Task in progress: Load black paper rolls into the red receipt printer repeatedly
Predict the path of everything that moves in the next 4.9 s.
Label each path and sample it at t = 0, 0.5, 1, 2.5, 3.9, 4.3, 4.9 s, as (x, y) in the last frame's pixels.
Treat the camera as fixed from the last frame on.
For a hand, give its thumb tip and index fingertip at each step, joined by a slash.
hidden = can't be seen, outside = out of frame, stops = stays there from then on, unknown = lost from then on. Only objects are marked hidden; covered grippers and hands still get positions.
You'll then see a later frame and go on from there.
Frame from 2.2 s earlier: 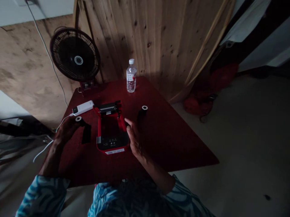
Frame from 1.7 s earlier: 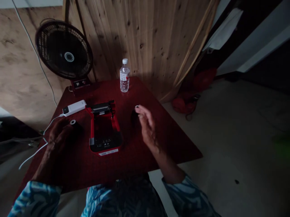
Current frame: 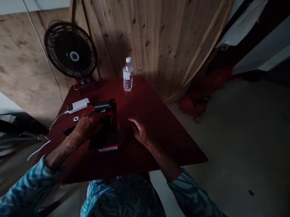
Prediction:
right hand: (132, 125)/(126, 121) (131, 128)/(123, 124) (130, 129)/(123, 126) (119, 121)/(115, 123) unknown

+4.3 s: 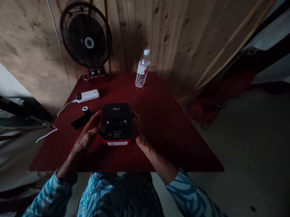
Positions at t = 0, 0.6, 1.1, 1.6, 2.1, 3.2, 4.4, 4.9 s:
black paper roll: (87, 112) (87, 112) (87, 112) (87, 112) (87, 112) (87, 112) (86, 114) (105, 116)
left hand: (102, 128)/(102, 111) (102, 128)/(104, 112) (102, 127)/(103, 113) (102, 128)/(104, 115) (102, 128)/(105, 115) (102, 128)/(105, 116) (86, 115)/(86, 111) (101, 118)/(103, 112)
right hand: (134, 117)/(129, 112) (134, 118)/(129, 112) (136, 116)/(131, 111) (116, 116)/(114, 120) (118, 121)/(112, 119) (146, 103)/(149, 98) (152, 110)/(151, 106) (152, 110)/(149, 107)

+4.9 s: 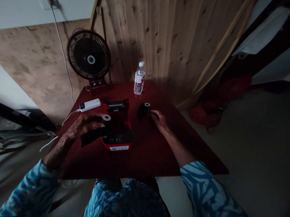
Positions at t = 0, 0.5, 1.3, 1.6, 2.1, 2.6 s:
right hand: (151, 115)/(149, 113) (150, 115)/(146, 113) (151, 115)/(148, 114) (157, 111)/(154, 109) (128, 100)/(122, 100) (130, 126)/(127, 124)

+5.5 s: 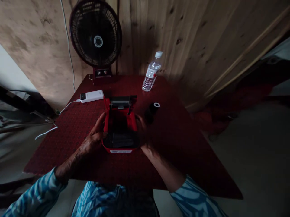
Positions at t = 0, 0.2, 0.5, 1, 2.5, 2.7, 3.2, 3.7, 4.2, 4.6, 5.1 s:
red and black receipt printer: (121, 128) (121, 128) (122, 128) (122, 130) (127, 130) stops
black paper roll: (154, 108) (154, 108) (154, 108) (154, 108) (154, 108) (155, 109) (154, 115) (122, 140) (117, 120) (122, 127) (129, 131)
left hand: (107, 134)/(107, 112) (106, 134)/(106, 112) (111, 119)/(114, 118) (123, 119)/(124, 123) unknown
right hand: (136, 118)/(130, 115) (136, 118)/(129, 114) (136, 118)/(129, 113) (136, 118)/(129, 113) (161, 107)/(165, 99) (152, 109)/(156, 101) (153, 118)/(156, 105) (121, 146)/(125, 131) (143, 115)/(140, 109) (142, 124)/(138, 114) (138, 137)/(137, 124)

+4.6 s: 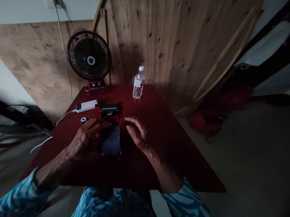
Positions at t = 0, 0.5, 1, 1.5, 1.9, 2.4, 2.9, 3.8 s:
red and black receipt printer: (109, 128) (109, 128) (109, 128) (109, 128) (109, 128) (109, 128) (108, 130) (109, 134)
black paper roll: (111, 130) (114, 131) (107, 135) (107, 128) hidden hidden hidden hidden
left hand: (99, 131)/(111, 126) (104, 134)/(111, 127) (105, 138)/(111, 132) (108, 126)/(113, 125) (108, 126)/(114, 127) (106, 131)/(108, 132) (102, 158)/(113, 149) (97, 152)/(101, 134)
right hand: (127, 126)/(124, 119) (123, 137)/(121, 126) (117, 140)/(111, 132) (133, 118)/(131, 113) (132, 120)/(127, 117) (131, 121)/(126, 118) (124, 106)/(121, 102) (130, 134)/(122, 131)

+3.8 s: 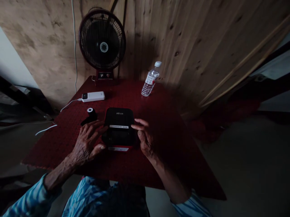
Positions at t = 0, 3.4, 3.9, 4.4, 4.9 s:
black paper roll: hidden (143, 122) (154, 131) (157, 121) (156, 120)
left hand: (105, 146)/(109, 128) (141, 128)/(142, 118) (139, 142)/(142, 131) unknown

